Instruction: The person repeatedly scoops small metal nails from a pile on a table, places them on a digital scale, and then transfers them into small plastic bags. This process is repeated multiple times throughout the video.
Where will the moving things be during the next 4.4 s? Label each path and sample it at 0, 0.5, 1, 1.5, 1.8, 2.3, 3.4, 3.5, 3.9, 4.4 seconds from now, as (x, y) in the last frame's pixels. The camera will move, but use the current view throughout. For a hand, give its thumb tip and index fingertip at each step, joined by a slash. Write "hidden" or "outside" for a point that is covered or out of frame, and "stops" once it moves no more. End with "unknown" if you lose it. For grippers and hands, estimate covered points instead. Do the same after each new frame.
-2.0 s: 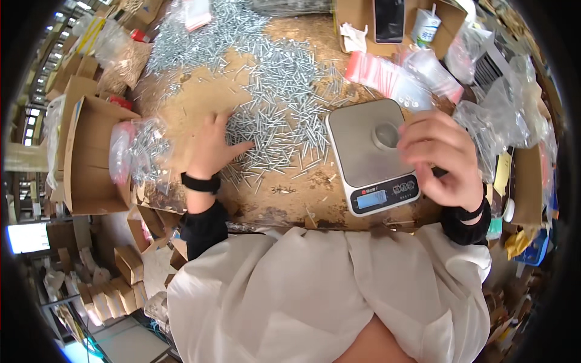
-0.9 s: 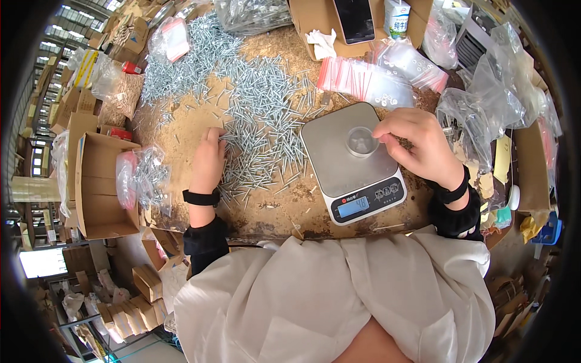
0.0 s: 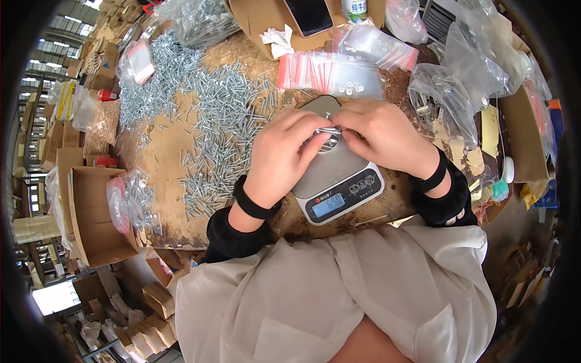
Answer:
bunch of silver nails: (328, 133) (314, 140) stops
small metal brackets: hidden hidden hidden hidden hidden hidden (344, 111) (338, 114) (308, 142) (308, 142)
left hand: (323, 135)/(323, 125) (211, 125)/(209, 118) (198, 139)/(194, 134) (204, 139)/(201, 135) (262, 140)/(259, 132) (297, 134)/(295, 126) (238, 129)/(224, 106) (239, 129)/(225, 107) (247, 136)/(237, 115) (250, 129)/(246, 118)
right hand: (349, 132)/(339, 124) (398, 96)/(388, 85) (410, 156)/(403, 110) (418, 200)/(422, 164) (420, 198)/(428, 171) (424, 195)/(428, 198) (348, 60)/(338, 91) (341, 66)/(331, 96) (348, 62)/(353, 80) (363, 81)/(378, 79)

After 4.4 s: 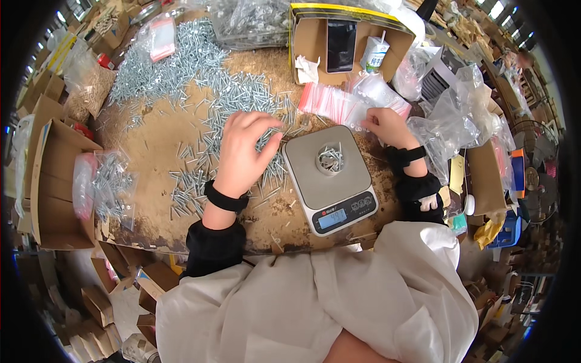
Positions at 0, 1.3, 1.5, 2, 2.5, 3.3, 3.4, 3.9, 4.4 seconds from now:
small translucent plastic cup: (330, 160) (330, 160) (330, 160) hidden hidden (333, 160) (337, 159) (357, 195) (363, 183)
bunch of silver nails: (330, 160) hidden hidden hidden hidden (332, 160) (336, 159) (341, 188) (333, 191)
small clear zip bag: hidden hidden hidden (326, 217) (315, 201) (294, 161) (300, 162) (331, 195) (331, 193)
left hand: (278, 136)/(277, 125) (322, 203)/(325, 195) (311, 216)/(331, 204) (324, 201)/(323, 208) (320, 212)/(330, 170) (294, 165)/(303, 145) (299, 170)/(308, 147) (351, 218)/(354, 175) (349, 210)/(349, 184)
right hand: (364, 122)/(376, 123) (330, 211)/(316, 205) (325, 220)/(318, 207) (335, 204)/(329, 195) (332, 210)/(330, 206) (336, 176)/(329, 128) (340, 175)/(335, 125) (347, 214)/(340, 149) (372, 187)/(341, 138)

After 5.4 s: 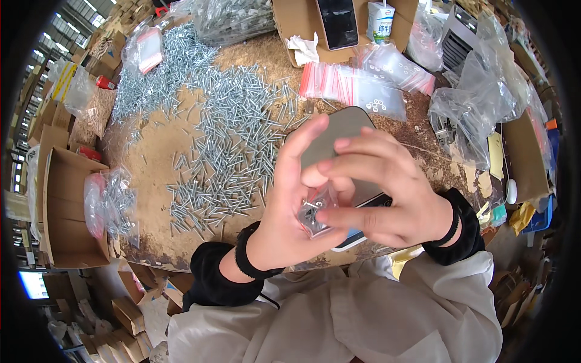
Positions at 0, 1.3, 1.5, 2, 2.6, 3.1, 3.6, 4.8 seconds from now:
small clear zip bag: (316, 213) (386, 196) (386, 206) (379, 223) (263, 172) (112, 210) (112, 210) hidden
left hand: (349, 224)/(313, 113) (369, 216)/(360, 205) (363, 220)/(359, 218) (362, 228)/(359, 229) (207, 178)/(211, 177) (108, 175)/(100, 169) (217, 154)/(204, 128) (338, 144)/(343, 130)
right hand: (354, 211)/(327, 216) (386, 214)/(398, 202) (380, 220)/(390, 197) (367, 231)/(382, 220) (391, 195)/(408, 194) (364, 183)/(379, 179) (366, 167)/(380, 164) (352, 172)/(345, 132)

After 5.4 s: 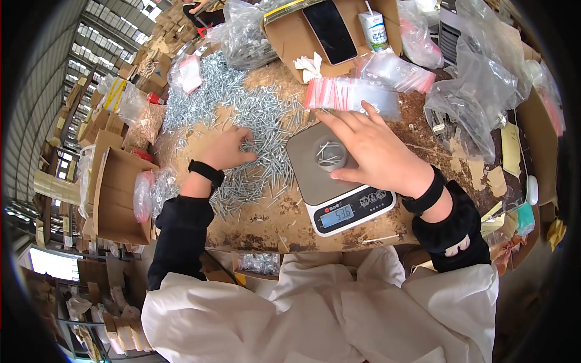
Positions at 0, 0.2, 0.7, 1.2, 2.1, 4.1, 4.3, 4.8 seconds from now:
left hand: (252, 155)/(248, 140) (253, 158)/(251, 144) (252, 173)/(254, 153) (252, 162)/(250, 152) (318, 150)/(320, 130) (268, 164)/(264, 156) (263, 169)/(258, 163) (318, 157)/(316, 140)
right hand: (339, 169)/(323, 112) (338, 166)/(322, 109) (333, 166)/(320, 111) (336, 167)/(317, 114) (344, 170)/(323, 110) (348, 163)/(350, 147) (413, 156)/(417, 141) (450, 146)/(444, 129)

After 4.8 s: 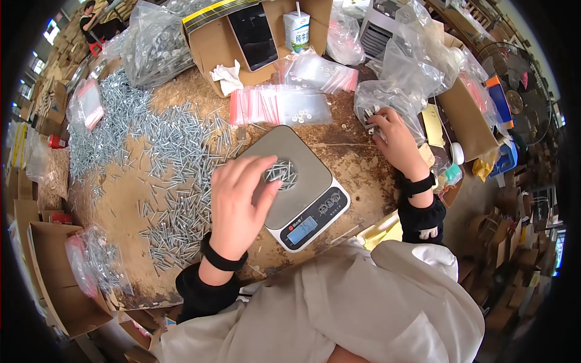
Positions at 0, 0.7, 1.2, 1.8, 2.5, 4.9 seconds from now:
left hand: (271, 183)/(266, 166) (249, 186)/(249, 181) (248, 188)/(248, 183) (247, 189)/(248, 184) (250, 191)/(251, 186) (267, 213)/(259, 212)
right hand: (378, 135)/(371, 121) (380, 132)/(377, 120) (380, 134)/(379, 125) (387, 148)/(390, 142) (393, 169)/(392, 162) (287, 198)/(306, 186)

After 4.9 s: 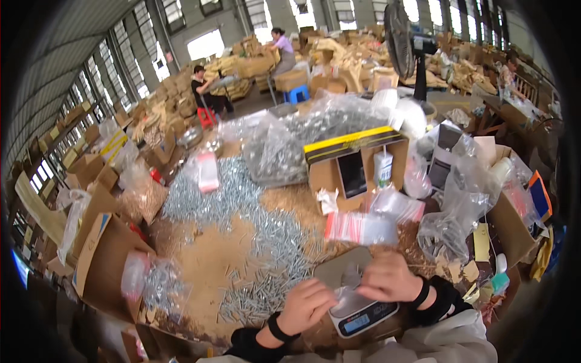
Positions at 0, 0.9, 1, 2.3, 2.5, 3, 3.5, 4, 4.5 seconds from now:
small translucent plastic cup: (354, 274) (354, 274) (354, 274) (354, 279) (360, 272) (352, 305) (363, 301) (357, 276) (363, 268)
bunch of silver nails: (356, 281) (356, 281) (356, 281) (357, 278) (363, 269) (358, 290) (352, 311) (331, 306) (334, 316)
small metal brackets: hidden (356, 280) (356, 280) (359, 279) (364, 272) (354, 281) (344, 291) (332, 302) hidden
small clear zip bag: (348, 299) (353, 330) (351, 330) (324, 297) (327, 290) (343, 311) (346, 311) (328, 305) (333, 315)
left hand: (336, 303)/(331, 301) (342, 315)/(336, 317) (344, 315)/(337, 317) (342, 302)/(338, 278) (336, 293)/(335, 277) (359, 325)/(357, 301) (361, 324)/(360, 305) (350, 317)/(336, 301) (354, 328)/(350, 291)
right hand: (354, 294)/(369, 288) (358, 323)/(349, 318) (357, 322)/(349, 316) (361, 294)/(345, 254) (363, 285)/(353, 246) (348, 324)/(340, 272) (368, 320)/(356, 267) (363, 293)/(353, 256) (352, 319)/(343, 309)

